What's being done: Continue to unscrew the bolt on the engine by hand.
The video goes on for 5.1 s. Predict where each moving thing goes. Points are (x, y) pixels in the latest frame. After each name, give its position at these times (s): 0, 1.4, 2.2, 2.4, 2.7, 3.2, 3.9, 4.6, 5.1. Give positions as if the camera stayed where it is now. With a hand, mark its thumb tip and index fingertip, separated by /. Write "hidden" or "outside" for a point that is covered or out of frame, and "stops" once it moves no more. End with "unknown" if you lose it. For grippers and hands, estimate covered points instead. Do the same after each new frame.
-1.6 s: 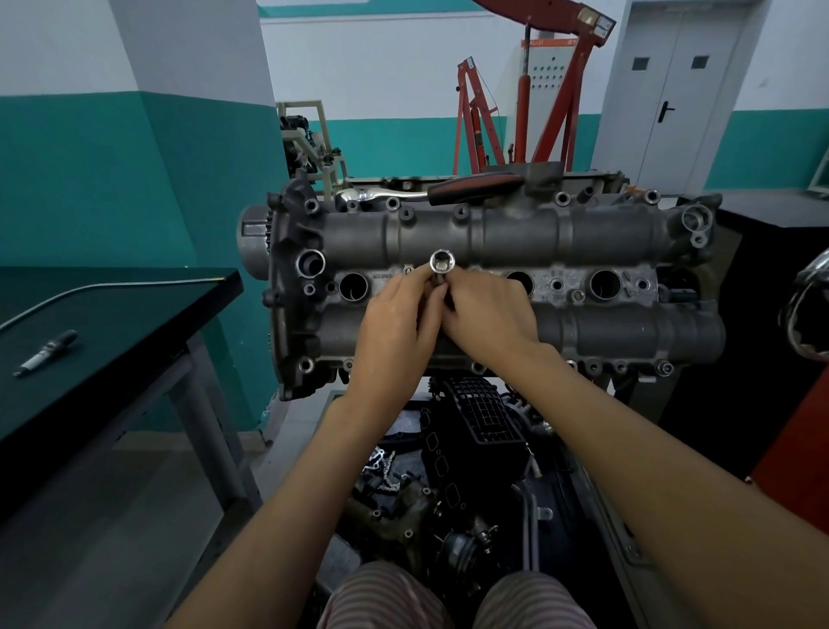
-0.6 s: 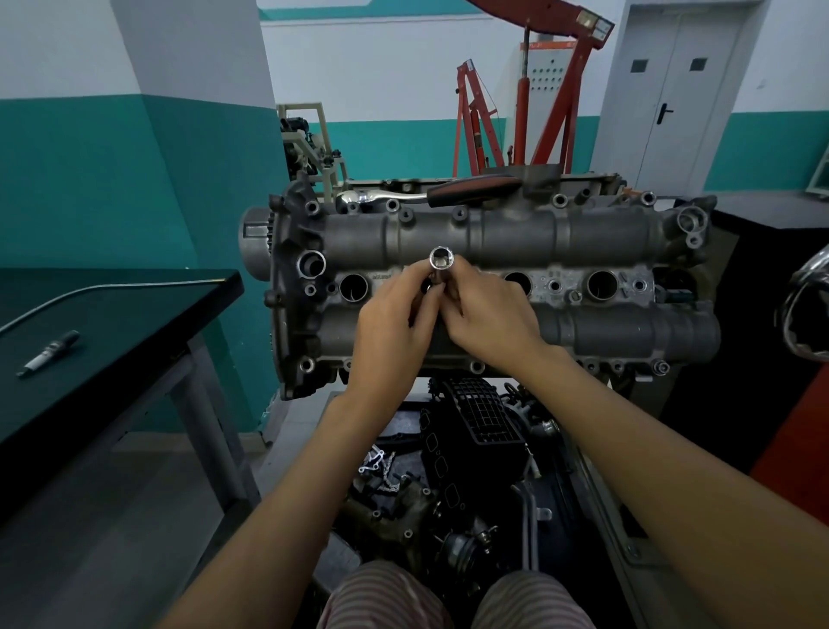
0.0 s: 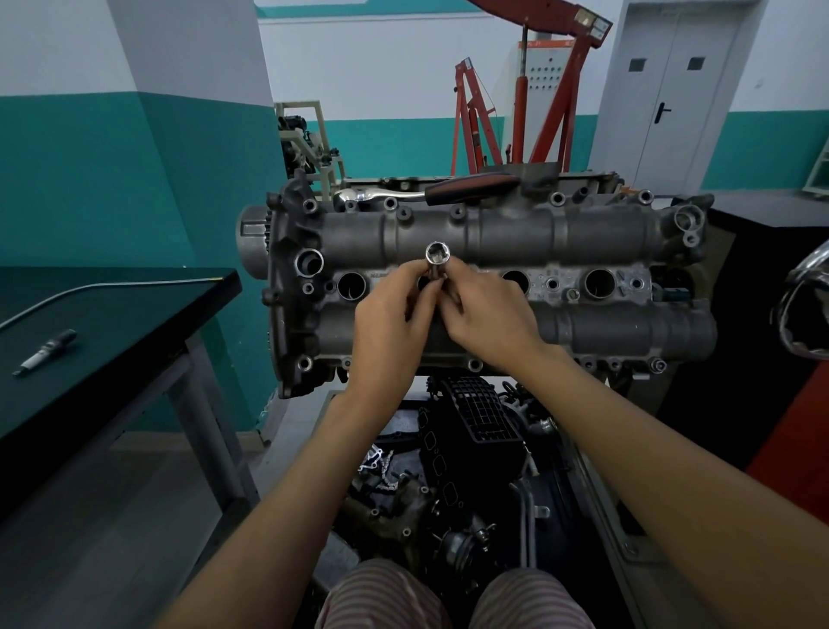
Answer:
left hand: (431, 282)/(437, 267) (445, 281)/(430, 293) (434, 282)/(438, 271) (440, 279)/(433, 291) (435, 282)/(439, 259) (437, 283)/(441, 265) (435, 283)/(437, 274) (438, 280)/(430, 291) (431, 279)/(436, 270)

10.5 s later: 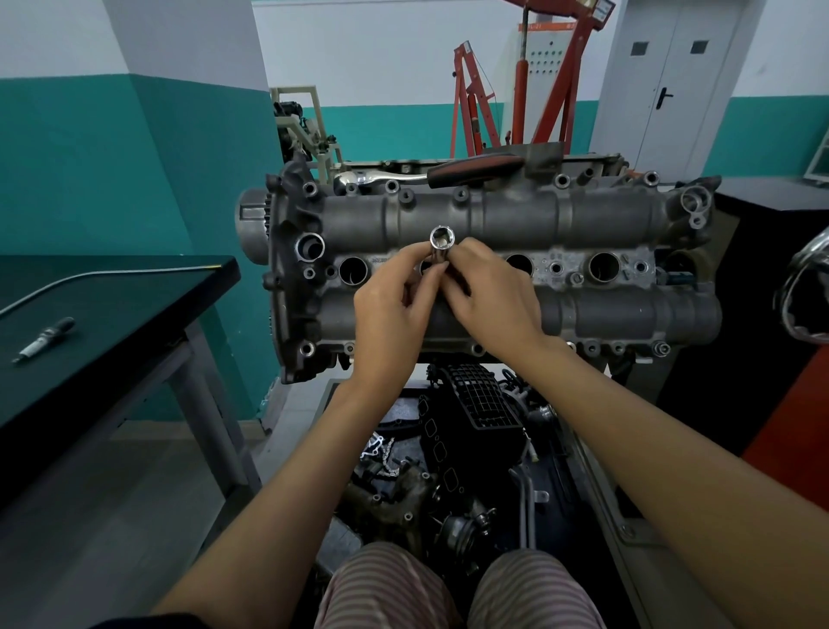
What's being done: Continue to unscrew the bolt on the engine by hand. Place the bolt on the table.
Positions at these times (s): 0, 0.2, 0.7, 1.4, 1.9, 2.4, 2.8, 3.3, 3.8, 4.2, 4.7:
chrome socket with extension bar: (442, 244) (441, 240) (442, 241) (434, 244) (424, 250) (481, 348) (490, 361) (476, 349) (452, 353) (403, 349) (74, 384)
spark plug: hidden hidden hidden hidden hidden hidden hidden hidden (392, 202) (292, 233) outside
left hand: (436, 265)/(443, 248) (444, 262)/(440, 260) (437, 263)/(441, 250) (452, 254)/(430, 256) (449, 240)/(411, 265) (431, 330)/(448, 301) (392, 247)/(415, 255) (403, 211)/(429, 228) (403, 208)/(428, 208) (284, 179)/(301, 183) outside/(1, 292)
right hand: (439, 268)/(429, 252) (435, 270)/(432, 252) (444, 270)/(432, 253) (445, 272)/(431, 242) (406, 256)/(384, 263) (441, 276)/(424, 284) (442, 273)/(430, 295) (411, 239)/(409, 274) (398, 200)/(404, 269) (342, 192)/(338, 242) (28, 275)/outside

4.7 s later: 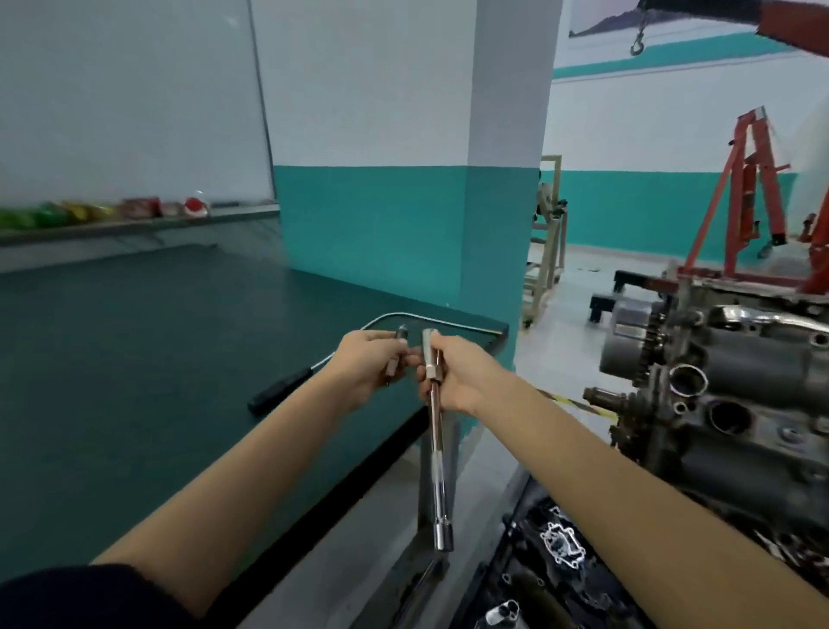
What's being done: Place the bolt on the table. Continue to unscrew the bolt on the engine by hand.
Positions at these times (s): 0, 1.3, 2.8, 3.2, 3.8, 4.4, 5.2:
chrome socket with extension bar: (437, 431) (469, 449) hidden outside outside outside outside
spark plug: (395, 353) (384, 365) stops
left hand: (406, 347)/(413, 346) (456, 344)/(457, 346) outside outside outside outside outside
right hand: (426, 335)/(414, 352) (458, 337)/(448, 355) unknown

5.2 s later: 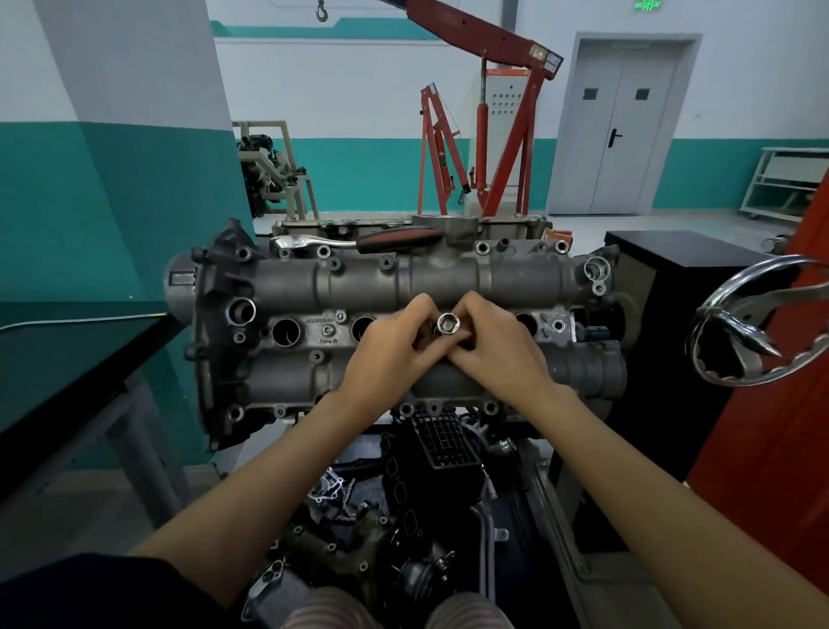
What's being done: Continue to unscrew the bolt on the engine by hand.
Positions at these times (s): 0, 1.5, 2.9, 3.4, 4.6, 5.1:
chrome socket with extension bar: (447, 324) (462, 309) (448, 317) (461, 324) (449, 308) (455, 312)
left hand: (462, 330)/(430, 330) (454, 323)/(454, 303) (459, 324)/(436, 328) (462, 329)/(429, 337) (463, 314)/(426, 348) (462, 316)/(434, 341)
right hand: (440, 335)/(443, 313) (442, 323)/(447, 322) (434, 335)/(446, 321) (438, 337)/(439, 328) (439, 331)/(449, 342) (431, 336)/(446, 327)

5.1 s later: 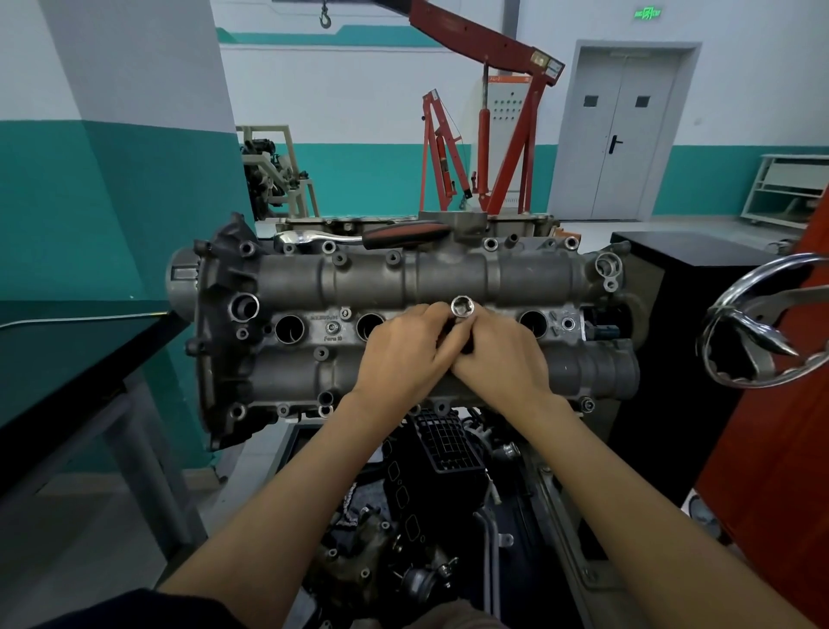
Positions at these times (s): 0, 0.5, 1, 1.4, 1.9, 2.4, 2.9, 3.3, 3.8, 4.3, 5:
right hand: (438, 334)/(452, 325) (445, 332)/(449, 315) (454, 322)/(476, 340) (444, 331)/(464, 321) (452, 333)/(467, 327) (459, 334)/(474, 345) (448, 328)/(473, 348) (444, 330)/(457, 318) (451, 335)/(467, 320) (452, 334)/(468, 328) (443, 332)/(460, 324)

